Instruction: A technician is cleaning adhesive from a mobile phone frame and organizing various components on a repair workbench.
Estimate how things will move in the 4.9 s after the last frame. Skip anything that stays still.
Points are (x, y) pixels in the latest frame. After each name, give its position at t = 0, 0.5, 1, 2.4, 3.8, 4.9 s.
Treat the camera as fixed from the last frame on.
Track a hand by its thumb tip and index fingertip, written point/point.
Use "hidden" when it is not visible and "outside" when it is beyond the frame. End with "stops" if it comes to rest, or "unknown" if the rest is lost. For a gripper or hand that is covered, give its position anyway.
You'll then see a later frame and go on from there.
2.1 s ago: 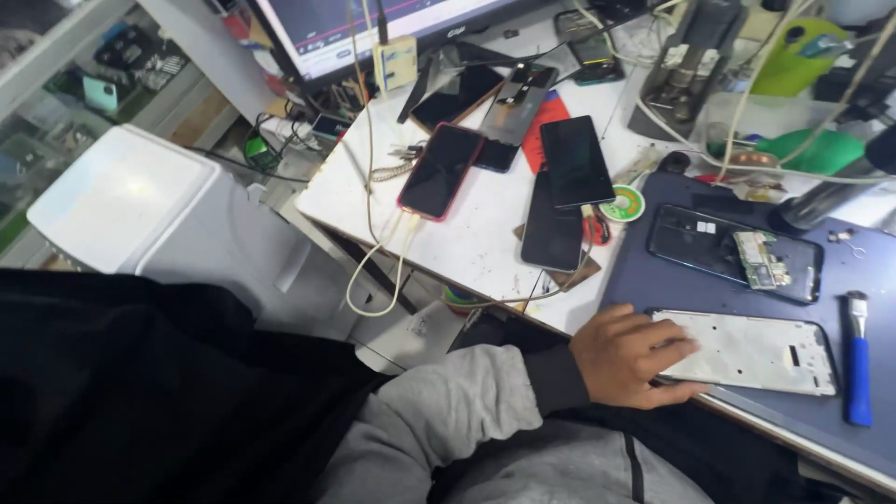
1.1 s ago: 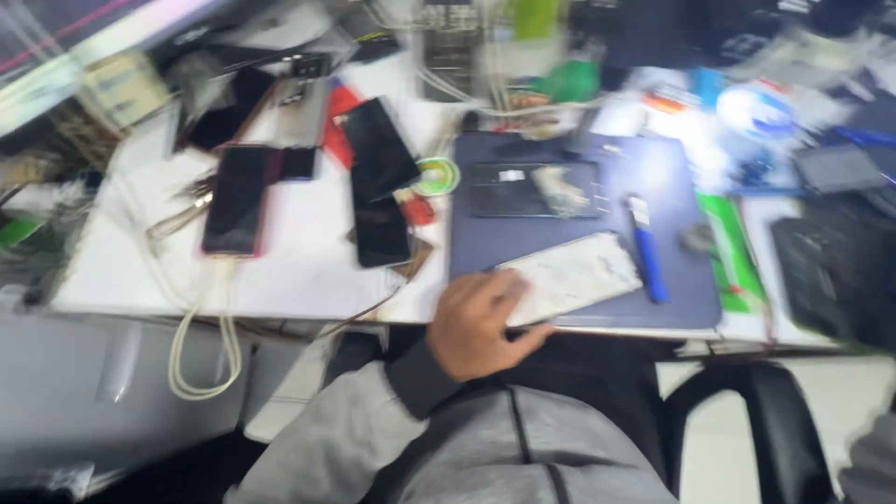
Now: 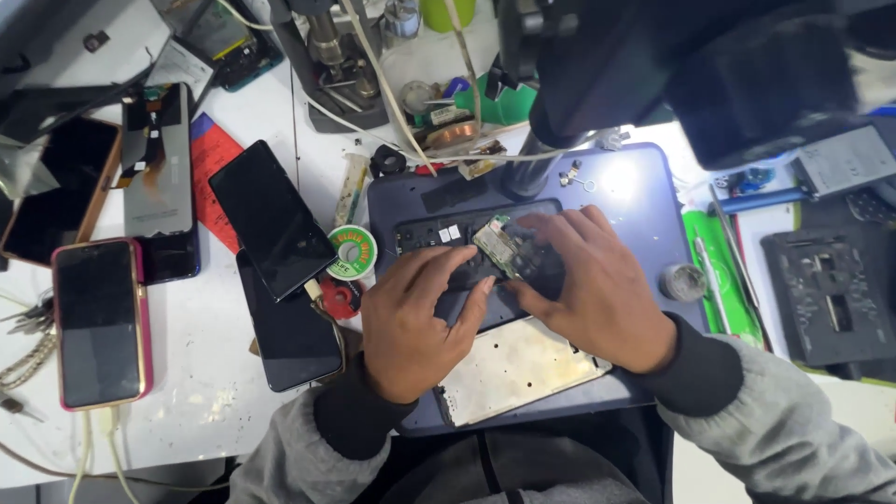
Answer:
silver phone frame: (521, 370) (521, 370) (521, 370) (523, 364) (564, 399) hidden
black phone back housing: (469, 244) (469, 244) (469, 244) (482, 254) (545, 347) (229, 162)
green phone circuit board: (501, 245) (495, 274) (494, 273) (509, 257) (560, 355) (223, 158)
left hand: (485, 276)/(472, 254) (504, 293)/(471, 243) (505, 295)/(471, 246) (482, 298)/(461, 271) (522, 400)/(521, 310) (258, 215)/(155, 164)
right hand: (510, 284)/(520, 228) (515, 294)/(520, 246) (515, 292)/(516, 246) (552, 414)/(546, 331) (702, 349)/(672, 293) (662, 331)/(647, 294)

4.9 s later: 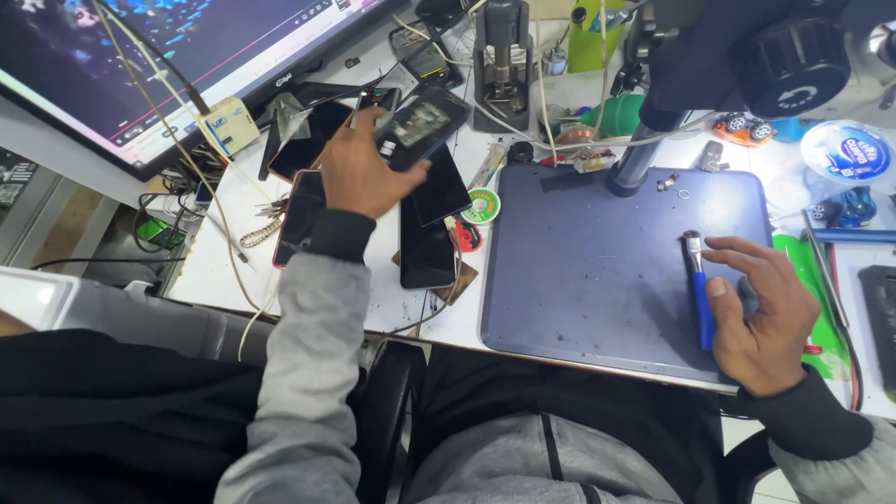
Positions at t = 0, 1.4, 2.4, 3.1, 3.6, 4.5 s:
black phone back housing: (417, 130) (383, 134) stops
green phone circuit board: (419, 123) (393, 119) stops
metal tweezers: (812, 269) (812, 269) (812, 269) (812, 269) (812, 269) (796, 247)
right hand: (714, 276)/(708, 257) (703, 273)/(699, 259) (749, 266)/(747, 257) (634, 285)/(634, 281) (656, 272)/(657, 268) (796, 275)/(813, 282)

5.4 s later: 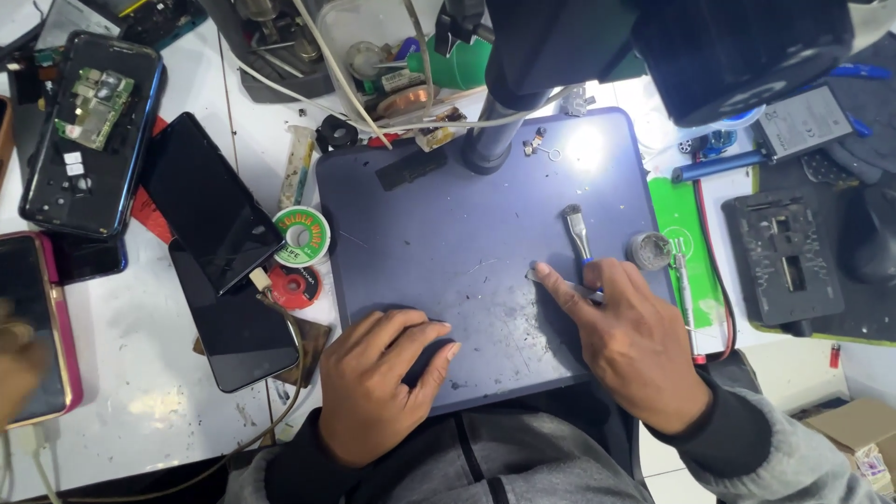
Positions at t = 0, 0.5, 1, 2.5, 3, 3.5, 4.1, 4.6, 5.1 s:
black phone back housing: (92, 134) (92, 134) (92, 134) (103, 92) (96, 85) (89, 100) (88, 146) stops
green phone circuit board: (94, 108) (94, 108) (94, 108) (112, 68) (99, 75) (102, 98) (88, 93) (486, 307) (509, 328)
metal tweezers: hidden hidden (673, 242) hidden (749, 231) stops
left hand: (453, 337)/(443, 330) (455, 335)/(443, 330) (465, 366)/(452, 345) (144, 264)/(179, 234) (125, 117)/(45, 87) (123, 138)/(30, 103) (60, 123)/(7, 88) (452, 311)/(438, 277) (497, 355)/(466, 282)
right hand: (590, 298)/(541, 265) (586, 300)/(537, 265) (658, 252)/(637, 226) (664, 199)/(672, 171) (589, 271)/(583, 247) (591, 267)/(585, 249) (594, 270)/(586, 252) (527, 355)/(550, 275) (524, 333)/(530, 290)

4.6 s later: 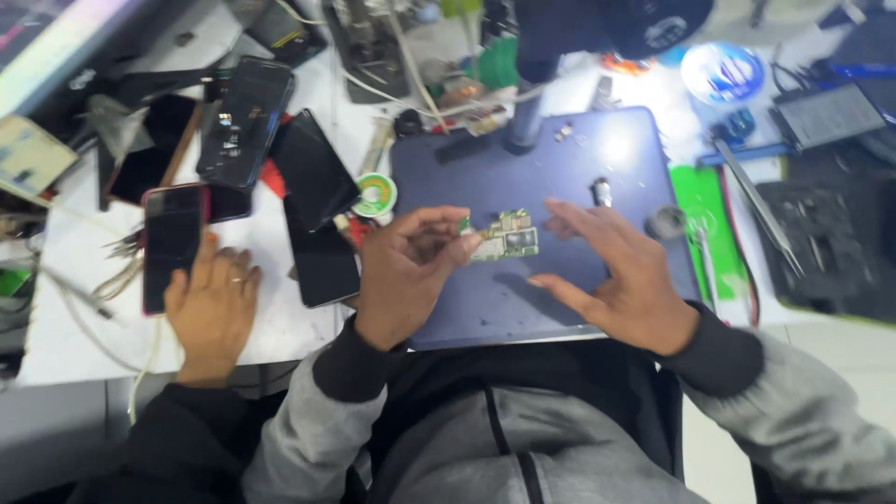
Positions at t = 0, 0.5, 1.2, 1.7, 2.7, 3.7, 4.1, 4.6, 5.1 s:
green phone circuit board: (501, 237) (518, 255) (517, 257) (516, 256) (516, 255) (489, 258) (479, 262) (477, 260) (460, 268)
left hand: (475, 239)/(467, 217) (512, 290)/(491, 228) (506, 284)/(495, 232) (505, 284)/(494, 234) (503, 280)/(494, 229) (482, 265)/(464, 242) (481, 259)/(475, 243) (496, 262)/(493, 240) (509, 300)/(490, 217)
right hand: (533, 280)/(549, 205) (535, 271)/(539, 230) (534, 269)/(534, 227) (534, 269)/(534, 227) (535, 270)/(537, 230) (648, 194)/(647, 175) (755, 145)/(753, 139) (706, 171)/(713, 158) (705, 170)/(708, 152)

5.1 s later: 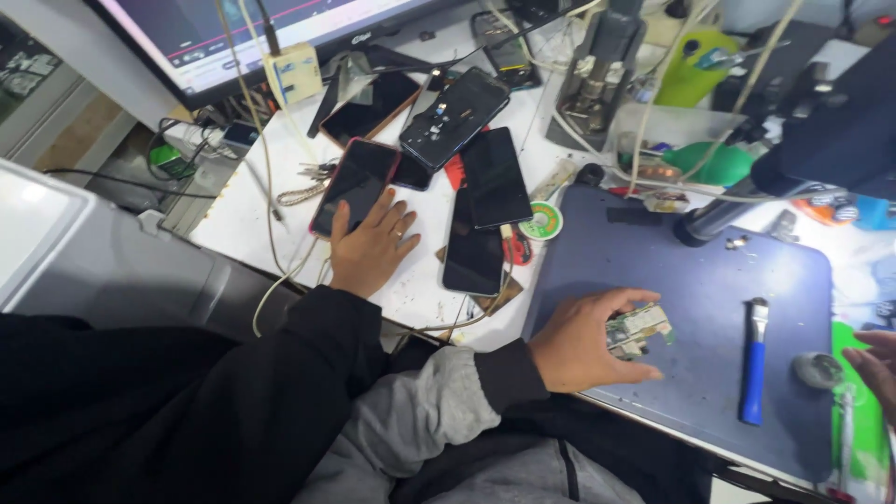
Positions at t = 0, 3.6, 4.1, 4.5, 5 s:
green phone circuit board: (637, 330) (651, 347) (655, 352) stops
blue-handled brush: (753, 361) (753, 361) (763, 356) (819, 353) outside
left hand: (655, 379)/(657, 297) (651, 374)/(661, 332) (652, 378)/(662, 337) stops
right hand: (848, 349)/(856, 333) outside (749, 383)/(765, 339) (805, 366)/(801, 344) outside

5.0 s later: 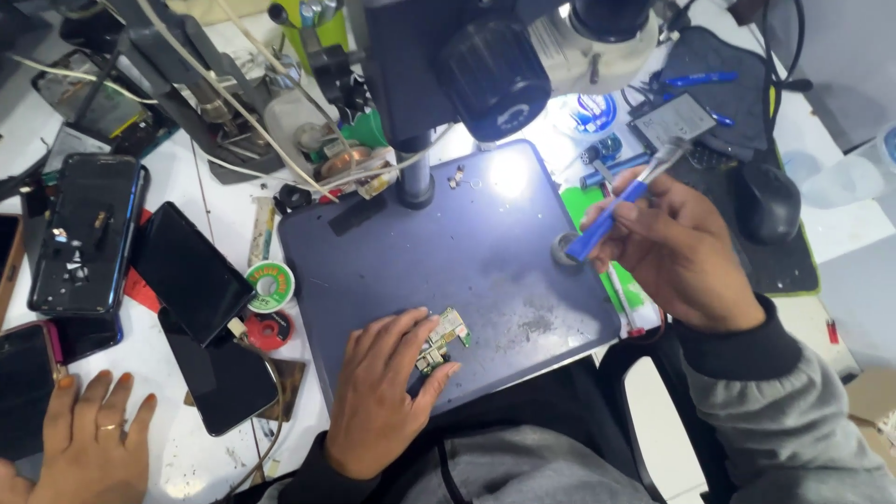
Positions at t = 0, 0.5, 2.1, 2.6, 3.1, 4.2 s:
green phone circuit board: (440, 340) hidden hidden hidden (461, 368) hidden
blue-handled brush: (624, 200) (573, 255) (586, 229) (581, 242) (569, 275) (566, 265)
left hand: (456, 366)/(436, 324) (503, 360)/(482, 338) (501, 336)/(506, 327) (455, 369)/(425, 398) (527, 359)/(500, 330) (510, 340)/(511, 340)
right hand: (622, 210)/(616, 196) (575, 261)/(556, 240) (593, 226)/(572, 221) unknown

